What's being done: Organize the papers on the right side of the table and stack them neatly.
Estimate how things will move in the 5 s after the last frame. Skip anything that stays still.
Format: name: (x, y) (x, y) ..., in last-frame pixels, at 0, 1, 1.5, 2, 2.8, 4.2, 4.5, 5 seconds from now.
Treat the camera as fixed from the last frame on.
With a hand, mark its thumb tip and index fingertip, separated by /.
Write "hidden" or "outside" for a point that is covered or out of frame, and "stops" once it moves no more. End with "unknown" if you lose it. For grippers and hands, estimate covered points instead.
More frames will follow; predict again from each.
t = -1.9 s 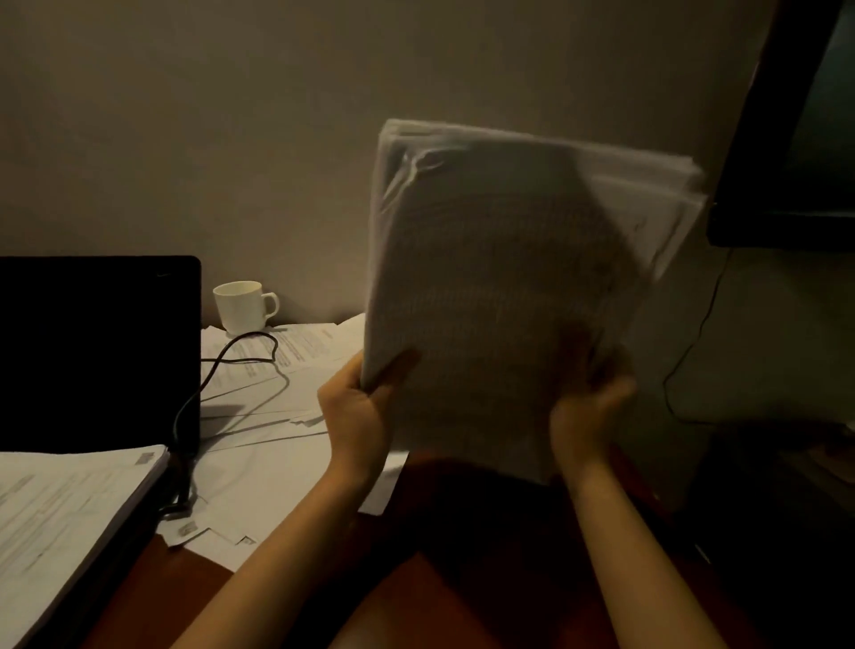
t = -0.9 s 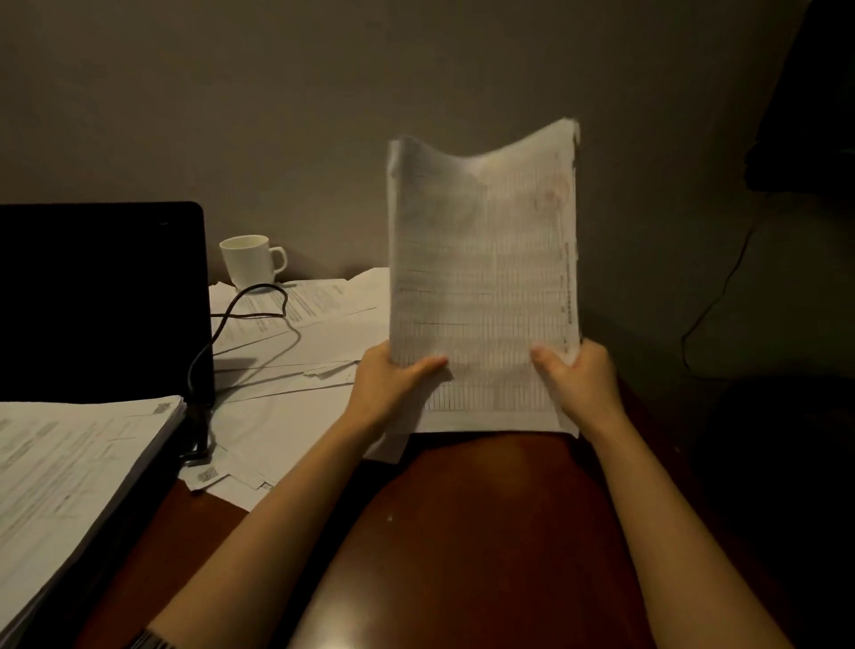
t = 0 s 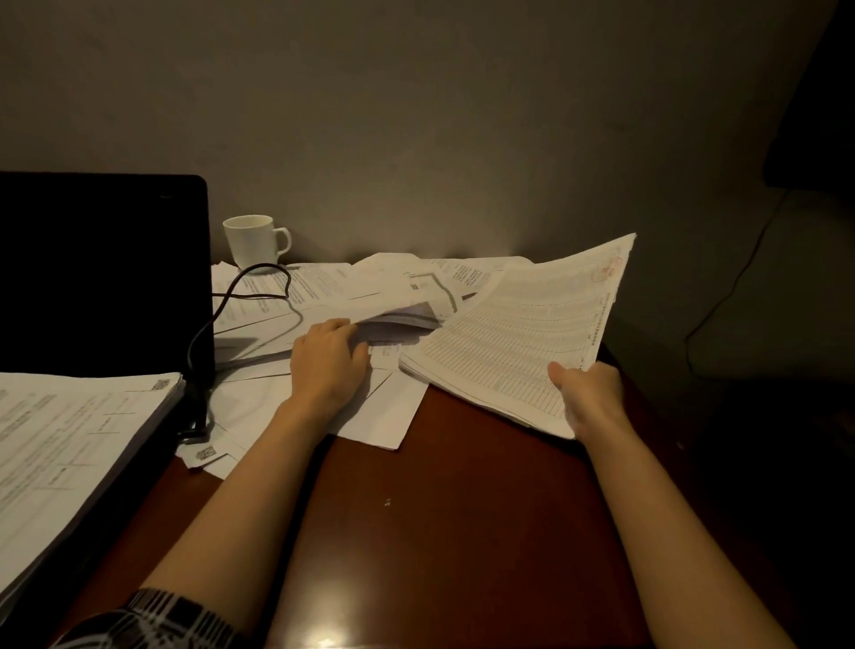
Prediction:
thick stack of papers: (532, 335) (500, 355) (488, 347) (461, 346) (461, 339) (475, 264) (467, 267) (489, 230)
left hand: (361, 336)/(356, 322) (457, 372)/(445, 315) (405, 403)/(439, 357) (472, 390)/(476, 357) (368, 367)/(385, 354) (353, 299)/(321, 273) (349, 301)/(327, 292) (365, 285)/(351, 271)
right hand: (550, 369)/(556, 359) (527, 384)/(519, 369) (552, 375)/(536, 371) (558, 320)/(531, 353) (524, 376)/(526, 369) (544, 333)/(552, 320) (536, 334)/(544, 328) (560, 319)/(560, 304)

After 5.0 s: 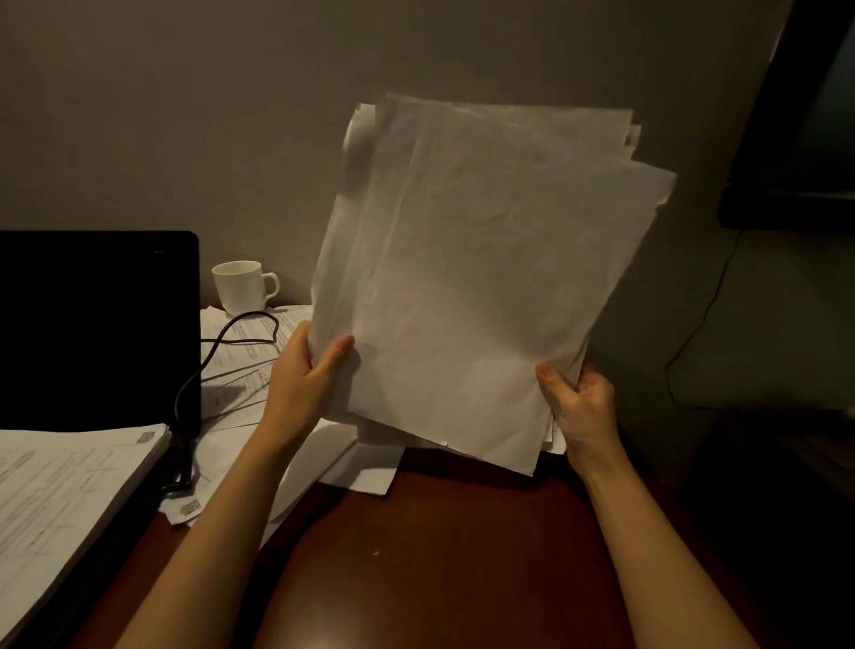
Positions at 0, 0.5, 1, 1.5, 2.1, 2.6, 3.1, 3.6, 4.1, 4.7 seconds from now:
thick stack of papers: (468, 278) (447, 292) (460, 293) (478, 292) (466, 286) (465, 291) (474, 298) (466, 313) (469, 308) (496, 293)
left hand: (352, 332)/(338, 319) (364, 358)/(328, 317) (391, 349)/(366, 321) (407, 358)/(384, 325) (410, 344)/(389, 318) (405, 308)/(334, 255) (400, 257)/(334, 192) (423, 340)/(402, 326) (438, 363)/(422, 342) (452, 383)/(443, 370)
right hand: (538, 360)/(538, 346) (521, 367)/(525, 343) (524, 363)/(532, 352) (559, 341)/(556, 365) (582, 334)/(573, 344) (538, 347)/(551, 351) (527, 351)/(552, 325) (529, 354)/(538, 345) (514, 371)/(530, 360) (541, 355)/(557, 370)

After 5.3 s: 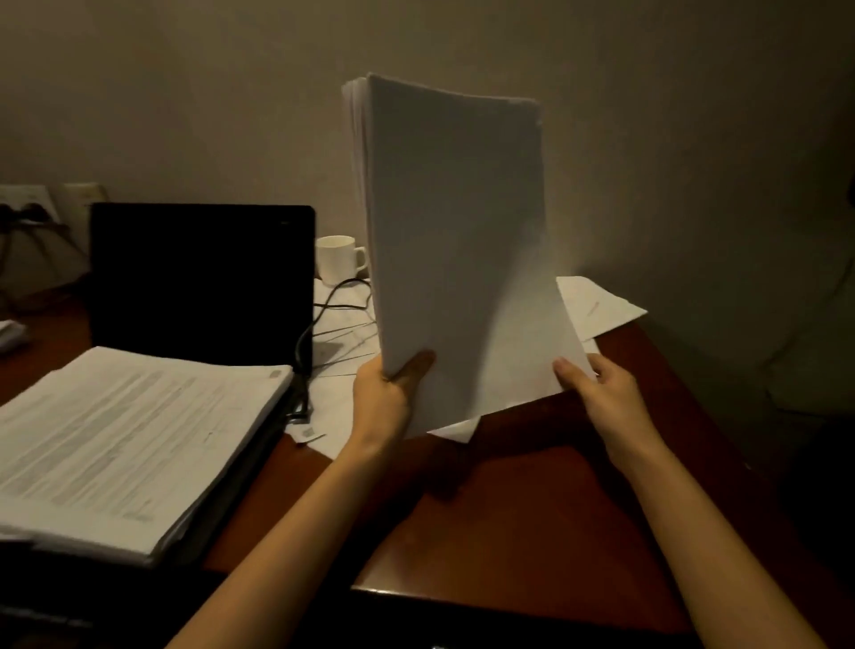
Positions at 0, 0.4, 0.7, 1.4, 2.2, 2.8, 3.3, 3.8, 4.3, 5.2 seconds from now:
thick stack of papers: (465, 261) (243, 247) (109, 344) (152, 421) stops
stack of printed sheets: hidden hidden hidden hidden (411, 324) (453, 308) (466, 308) (496, 336) (505, 332) (486, 378)
left hand: (430, 348)/(425, 346) (215, 347)/(205, 338) (47, 422)/(45, 402) outside (399, 414)/(403, 381) (432, 341)/(402, 323) (424, 326)/(415, 333) (484, 327)/(481, 339) (393, 319)/(372, 324) (523, 316)/(514, 301)
right hand: (553, 355)/(551, 353) (374, 340)/(367, 340) (258, 363)/(251, 363) (263, 394)/(273, 405) (435, 392)/(419, 392) (482, 349)/(472, 347) (496, 340)/(482, 339) (532, 357)/(535, 344) (540, 350)/(544, 336) (525, 348)/(527, 348)

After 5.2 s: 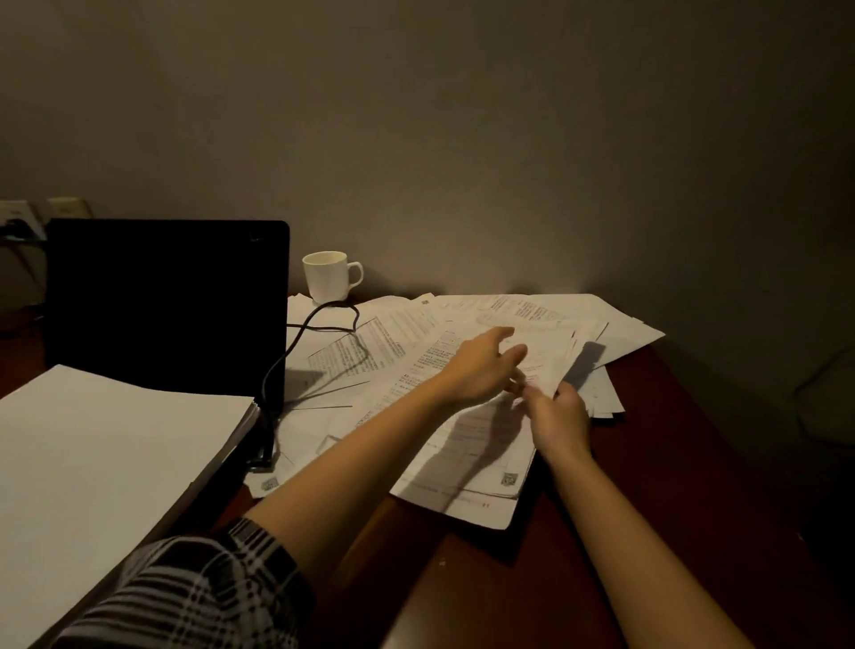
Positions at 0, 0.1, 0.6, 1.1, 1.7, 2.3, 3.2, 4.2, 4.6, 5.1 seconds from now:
stack of printed sheets: (481, 415) (486, 411) (524, 403) (490, 416) (503, 400) (509, 406) (505, 285) (549, 295) (544, 291) (574, 362)
left hand: (522, 345)/(513, 326) (477, 349)/(476, 327) (373, 374)/(372, 349) (507, 377)/(505, 375) (335, 362)/(322, 372) (468, 359)/(468, 359) (417, 309)/(414, 308) (467, 310)/(467, 275) (474, 359)/(474, 344) (400, 404)/(396, 379)
right hand: (526, 380)/(528, 380) (531, 404)/(530, 386) (592, 400)/(579, 393) (543, 361)/(523, 387) (558, 407)/(551, 387) (545, 400)/(535, 384) (584, 315)/(579, 308) (621, 285)/(627, 277) (600, 352)/(602, 352) (619, 390)/(620, 383)

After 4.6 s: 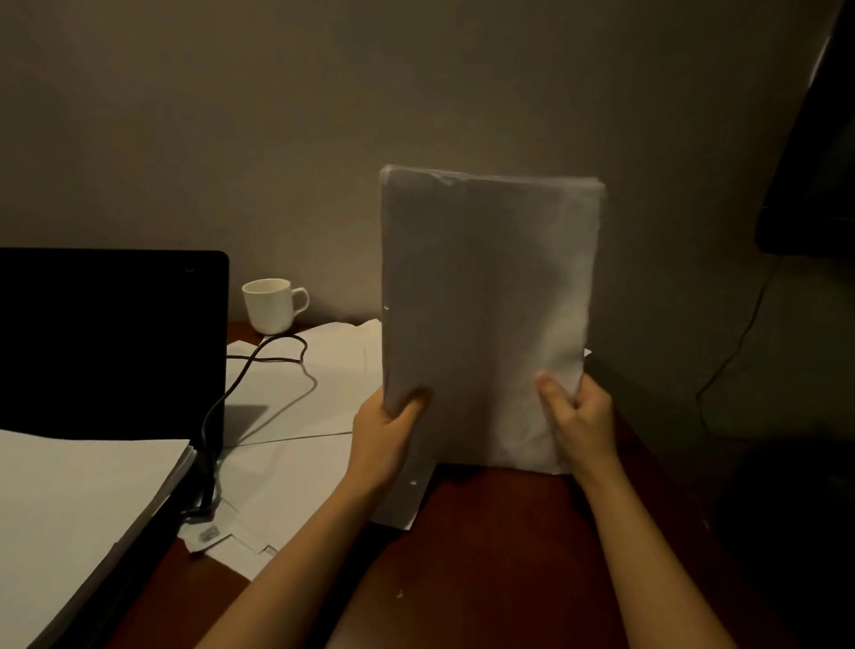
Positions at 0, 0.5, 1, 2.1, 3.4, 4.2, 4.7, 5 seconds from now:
stack of printed sheets: (485, 318) (515, 382) (489, 391) (450, 334) (508, 408) (457, 395) (457, 327) (476, 310)
left hand: (424, 386)/(422, 371) (349, 434)/(344, 409) (348, 427)/(330, 384) (346, 377)/(355, 372) (384, 400)/(374, 382) (389, 389)/(363, 346) (405, 363)/(380, 336) (432, 375)/(409, 338)
right hand: (537, 373)/(539, 373) (555, 407)/(555, 400) (535, 407)/(536, 397) (518, 384)/(501, 406) (569, 423)/(556, 412) (519, 406)/(512, 395) (532, 353)/(520, 346) (528, 355)/(541, 348)

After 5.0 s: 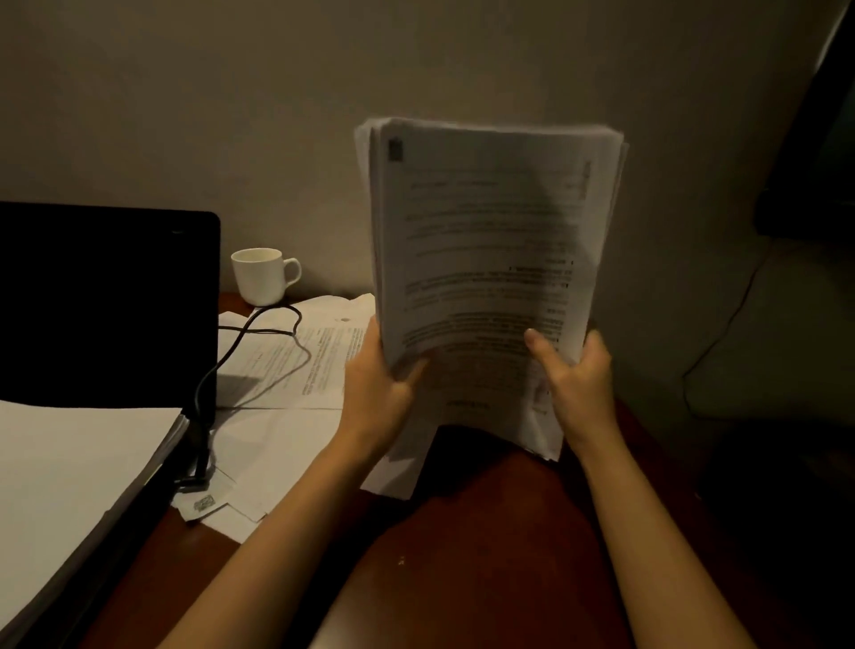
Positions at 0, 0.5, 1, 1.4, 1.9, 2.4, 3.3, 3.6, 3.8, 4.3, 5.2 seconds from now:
stack of printed sheets: (481, 281) (543, 351) (568, 348) (565, 344) (551, 351) (576, 345) (619, 342) (597, 352) (596, 355) (562, 343) (480, 378)
printed document with QR code: (294, 368) (339, 364) (345, 364) (343, 368) (341, 369) (342, 365) (352, 366) (355, 399) (350, 411) (343, 372) (355, 413)
left hand: (434, 347)/(411, 308) (369, 406)/(367, 365) (361, 378)/(361, 356) (370, 401)/(377, 367) (366, 418)/(367, 363) (346, 391)/(335, 384) (357, 393)/(363, 363) (419, 422)/(406, 365) (421, 414)/(408, 395) (345, 347)/(333, 315) (310, 385)/(264, 399)
right hand: (531, 328)/(545, 321) (563, 383)/(565, 369) (579, 382)/(585, 372) (575, 380)/(582, 371) (568, 382)/(575, 370) (581, 378)/(588, 368) (609, 380)/(622, 371) (595, 389)/(602, 384) (595, 390)/(603, 386) (571, 376)/(578, 367) (500, 387)/(490, 384)

